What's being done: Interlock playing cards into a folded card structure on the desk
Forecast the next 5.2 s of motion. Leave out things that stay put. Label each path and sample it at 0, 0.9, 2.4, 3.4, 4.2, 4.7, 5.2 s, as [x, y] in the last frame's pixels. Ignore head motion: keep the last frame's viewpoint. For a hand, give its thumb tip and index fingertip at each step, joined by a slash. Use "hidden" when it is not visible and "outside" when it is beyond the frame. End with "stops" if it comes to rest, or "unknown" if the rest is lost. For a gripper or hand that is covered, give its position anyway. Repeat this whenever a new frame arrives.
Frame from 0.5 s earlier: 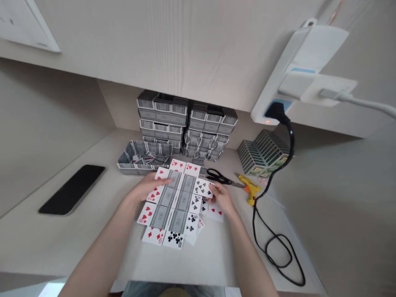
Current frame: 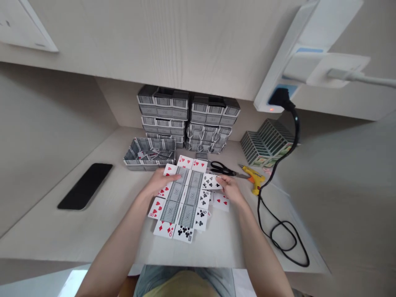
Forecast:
interlocked playing card sheet: [183, 199] [184, 201] [196, 170] [209, 164] [211, 163] [198, 173] [207, 165]
left hand: [181, 179]/[179, 176] [183, 179]/[182, 176] [177, 168]/[176, 164] [187, 173]/[188, 169] [191, 178]/[192, 175] [196, 183]/[195, 182] unknown
right hand: [216, 178]/[215, 182] [209, 180]/[214, 189] [238, 168]/[215, 169] [218, 176]/[220, 169] [206, 185]/[210, 173] unknown

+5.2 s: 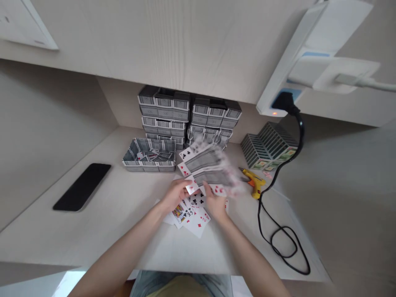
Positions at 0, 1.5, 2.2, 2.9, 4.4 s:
interlocked playing card sheet: [207, 167] [205, 168] [201, 171] [200, 182] [196, 185]
right hand: [204, 186]/[205, 176] [193, 192]/[195, 181] [207, 193]/[204, 187] [213, 196]/[209, 191] [195, 213]/[194, 215]

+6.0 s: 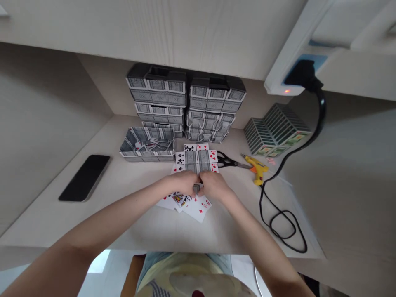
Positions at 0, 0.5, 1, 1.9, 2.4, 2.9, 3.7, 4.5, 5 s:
interlocked playing card sheet: [197, 166] [201, 164] [197, 172] [199, 170] [200, 168] [198, 171] [199, 171] [200, 174] [194, 181]
left hand: [194, 198]/[196, 188] [194, 192]/[195, 185] [190, 202]/[194, 181] [189, 188]/[196, 186] [193, 187]/[202, 183] [194, 187]/[197, 186] [190, 191]/[195, 192] [194, 191]/[202, 187] [206, 204]/[207, 204]
right hand: [200, 196]/[200, 183] [196, 193]/[198, 183] [198, 191]/[204, 194] [210, 190]/[207, 183] [216, 186]/[205, 182] [215, 185]/[204, 185] [209, 193]/[203, 195] [219, 190]/[211, 194] [225, 197]/[215, 181]

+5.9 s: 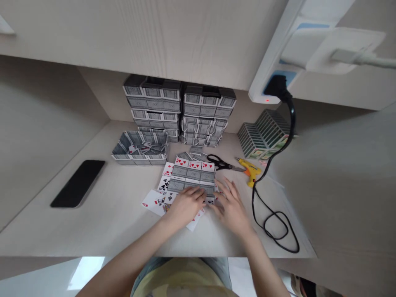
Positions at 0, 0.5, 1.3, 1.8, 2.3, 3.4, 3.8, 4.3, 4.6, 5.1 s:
interlocked playing card sheet: [189, 181] [190, 178] [191, 177] [193, 175] [192, 172] [204, 167] [211, 173] [213, 176] [211, 179] [204, 184]
left hand: [205, 206]/[207, 196] [204, 198]/[201, 202] [210, 194]/[216, 180] [206, 187]/[208, 186] [212, 185]/[209, 178] [193, 169]/[189, 158] [195, 175]/[193, 157] [198, 178]/[193, 168] [193, 178]/[191, 173] [189, 175]/[186, 168]
right hand: [214, 204]/[211, 196] [214, 202]/[207, 201] [217, 179]/[218, 188] [218, 182]/[214, 179] [218, 183]/[216, 179] [218, 181]/[219, 172] [221, 185]/[223, 176] [221, 185]/[224, 178] [220, 185]/[224, 176] [217, 186]/[220, 184]

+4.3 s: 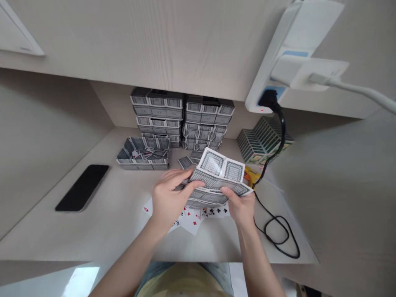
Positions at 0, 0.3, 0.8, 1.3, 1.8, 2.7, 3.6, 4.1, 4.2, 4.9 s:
interlocked playing card sheet: [214, 180] [212, 183] [206, 188] [200, 192] [196, 186] [197, 182] [201, 193] [191, 174] [192, 177] [193, 173]
left hand: [200, 182]/[195, 171] [195, 181]/[193, 176] [192, 179]/[189, 172] [186, 176]/[187, 171] [184, 185]/[185, 184] [186, 191]/[187, 191] [190, 188]/[191, 190] [179, 177]/[178, 173] [179, 178]/[179, 173] [187, 188]/[185, 184]
right hand: [222, 188]/[225, 182] [220, 189]/[224, 179] [218, 189]/[220, 187] [215, 186]/[216, 180] [222, 177]/[233, 162] [213, 183]/[219, 163] [220, 181]/[230, 196] [229, 182]/[228, 172] [218, 185]/[226, 169] [226, 182]/[232, 171]

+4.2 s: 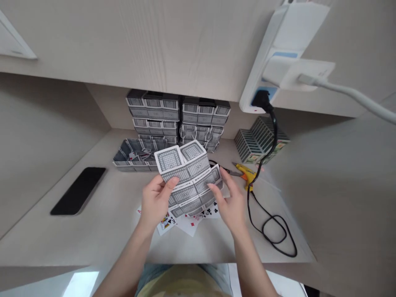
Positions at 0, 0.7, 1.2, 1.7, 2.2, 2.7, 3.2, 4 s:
interlocked playing card sheet: [189, 178] [190, 174] [190, 175] [194, 178] [204, 176] [206, 178] stops
left hand: [176, 179]/[176, 174] [184, 189]/[182, 185] [183, 192]/[183, 187] [184, 190]/[183, 186] [179, 184]/[172, 171] [188, 188]/[187, 176] [185, 188]/[185, 197] [187, 199]/[180, 177]
right hand: [215, 186]/[222, 170] [223, 182]/[228, 172] [210, 184]/[213, 172] [213, 185]/[214, 184] [218, 186]/[220, 185] [217, 190]/[219, 188] [217, 189]/[215, 183] [222, 185]/[220, 181]

